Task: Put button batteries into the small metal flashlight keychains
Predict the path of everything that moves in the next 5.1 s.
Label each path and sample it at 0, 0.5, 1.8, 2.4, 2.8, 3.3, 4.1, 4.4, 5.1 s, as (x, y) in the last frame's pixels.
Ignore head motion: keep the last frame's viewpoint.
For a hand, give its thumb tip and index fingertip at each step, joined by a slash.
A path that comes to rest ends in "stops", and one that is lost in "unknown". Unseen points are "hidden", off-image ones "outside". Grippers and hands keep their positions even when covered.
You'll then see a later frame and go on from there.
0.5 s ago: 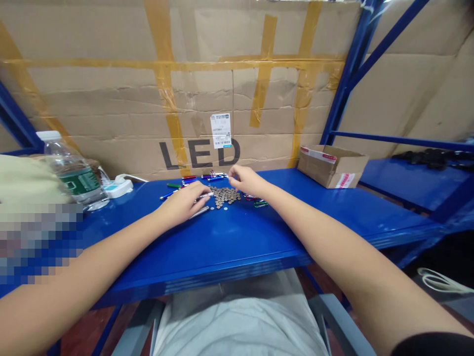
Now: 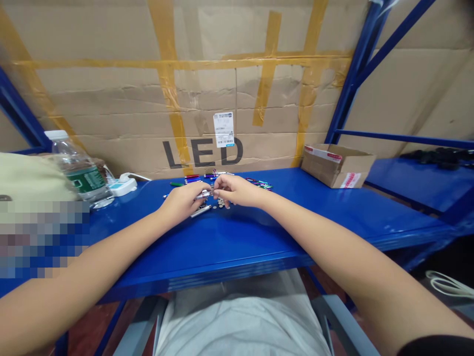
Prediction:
silver flashlight body: (204, 195) (207, 200) (208, 192) (213, 189) (217, 171) hidden hidden hidden hidden
silver flashlight cap with keychain: (213, 190) (217, 196) (216, 189) (218, 187) (223, 173) hidden hidden hidden hidden
blue flashlight body: hidden hidden hidden hidden hidden hidden (196, 173) (198, 196) (212, 191)
left hand: (204, 195)/(210, 193) (208, 198)/(211, 196) (209, 194)/(206, 190) (210, 192)/(205, 190) (218, 168)/(216, 170) (198, 177)/(199, 178) (193, 175)/(192, 175) (199, 190)/(197, 190) (213, 184)/(211, 181)
right hand: (215, 192)/(217, 192) (214, 189)/(215, 192) (218, 191)/(224, 196) (219, 189)/(224, 196) (237, 174)/(239, 179) (236, 180)/(239, 186) (236, 191)/(236, 192) (236, 202)/(232, 203) (224, 185)/(223, 185)

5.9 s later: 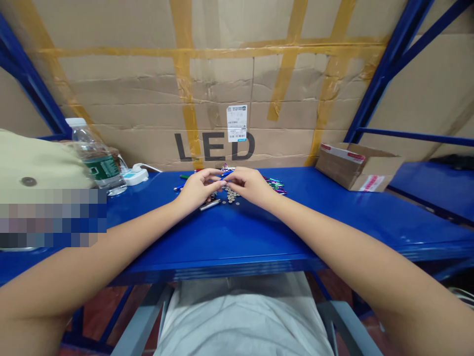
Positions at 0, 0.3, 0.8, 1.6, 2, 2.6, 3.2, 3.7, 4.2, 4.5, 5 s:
blue flashlight body: (224, 178) (223, 178) (223, 179) (223, 180) (222, 179) (216, 183) (217, 185) (217, 187) (218, 188) (220, 187) (221, 184)
left hand: (227, 182)/(224, 174) (225, 183)/(227, 177) (224, 182)/(225, 174) (224, 184)/(225, 171) (223, 182)/(225, 170) (222, 185)/(226, 181) (224, 188)/(229, 182) (224, 190)/(231, 185) (224, 191)/(230, 185) (227, 192)/(232, 184) (228, 190)/(230, 180)
right hand: (227, 183)/(223, 184) (229, 183)/(222, 181) (233, 182)/(223, 179) (231, 183)/(225, 184) (235, 175)/(231, 175) (239, 204)/(236, 203) (239, 204)/(237, 202) (240, 203)/(239, 204) (239, 195)/(239, 198) (228, 184)/(230, 186) (232, 181)/(233, 183)

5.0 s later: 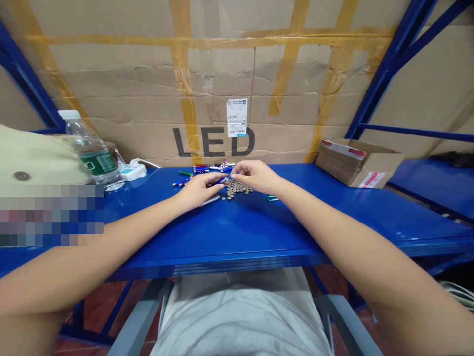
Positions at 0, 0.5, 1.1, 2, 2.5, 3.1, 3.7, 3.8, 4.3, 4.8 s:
blue flashlight body: (220, 180) (219, 182) (220, 183) (220, 183) (221, 182) (210, 170) (216, 176) (217, 177) (219, 180) (216, 174)
left hand: (227, 186)/(230, 176) (226, 186)/(228, 176) (227, 188)/(229, 176) (227, 188)/(229, 177) (227, 187)/(229, 176) (213, 173)/(214, 165) (218, 180)/(221, 175) (219, 181)/(223, 176) (221, 181)/(224, 183) (218, 177)/(223, 177)
right hand: (232, 176)/(233, 178) (246, 192)/(243, 192) (228, 182)/(227, 180) (244, 186)/(241, 186) (227, 181)/(226, 180) (217, 187)/(219, 190) (226, 169)/(227, 172) (224, 171)/(225, 173) (225, 177)/(224, 179) (224, 172)/(222, 175)

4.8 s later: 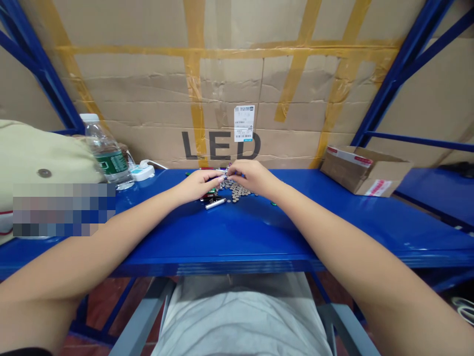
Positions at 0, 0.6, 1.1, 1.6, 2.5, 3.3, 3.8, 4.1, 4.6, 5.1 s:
blue flashlight cap with keychain: hidden hidden hidden hidden hidden hidden (260, 181) (261, 183) (232, 176) (229, 175)
left hand: (225, 180)/(229, 180) (224, 179)/(230, 180) (225, 186)/(228, 184) (228, 189)/(233, 186) (226, 181)/(229, 183) (228, 179)/(231, 181) (228, 177)/(230, 176) (227, 182)/(228, 183) (230, 183)/(222, 188) (226, 179)/(223, 188)
right hand: (231, 175)/(228, 178) (231, 178)/(229, 178) (227, 183)/(231, 187) (233, 180)/(235, 185) (224, 170)/(233, 184) (234, 176)/(239, 180) (261, 184)/(266, 184) (266, 192)/(268, 193) (233, 182)/(236, 182) (228, 186)/(233, 184)

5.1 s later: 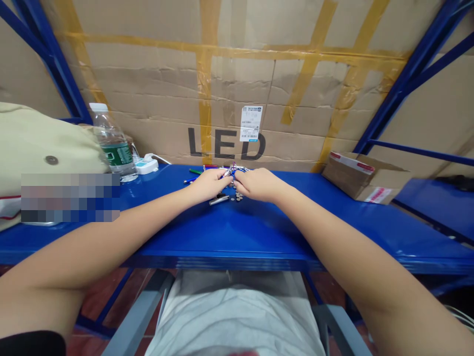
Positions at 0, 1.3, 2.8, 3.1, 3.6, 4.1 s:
blue flashlight body: (230, 176) (239, 168) hidden hidden hidden hidden
blue flashlight cap with keychain: (235, 173) (247, 167) hidden hidden hidden hidden
dark flashlight body: hidden hidden hidden (214, 175) (234, 183) (233, 174)
left hand: (233, 177)/(229, 186) (240, 167)/(238, 168) (214, 181)/(211, 179) (214, 177)/(214, 176) (237, 185)/(240, 184) (236, 178)/(241, 176)
right hand: (234, 184)/(239, 183) (250, 167)/(250, 171) (254, 190)/(253, 190) (252, 194)/(249, 193) (254, 196)/(252, 196) (242, 177)/(239, 174)

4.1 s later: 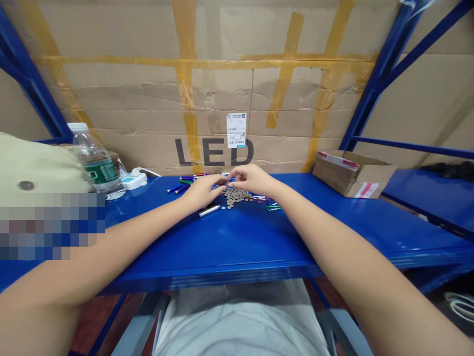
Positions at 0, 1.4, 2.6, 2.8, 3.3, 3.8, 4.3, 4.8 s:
left hand: (225, 187)/(230, 184) (220, 182)/(223, 177) (225, 190)/(228, 187) stops
right hand: (231, 185)/(228, 182) (238, 181)/(235, 180) (231, 187)/(227, 184) (233, 185)/(229, 182) (232, 189)/(226, 187) (233, 189)/(225, 187) (227, 205)/(223, 207) (225, 207)/(222, 208)

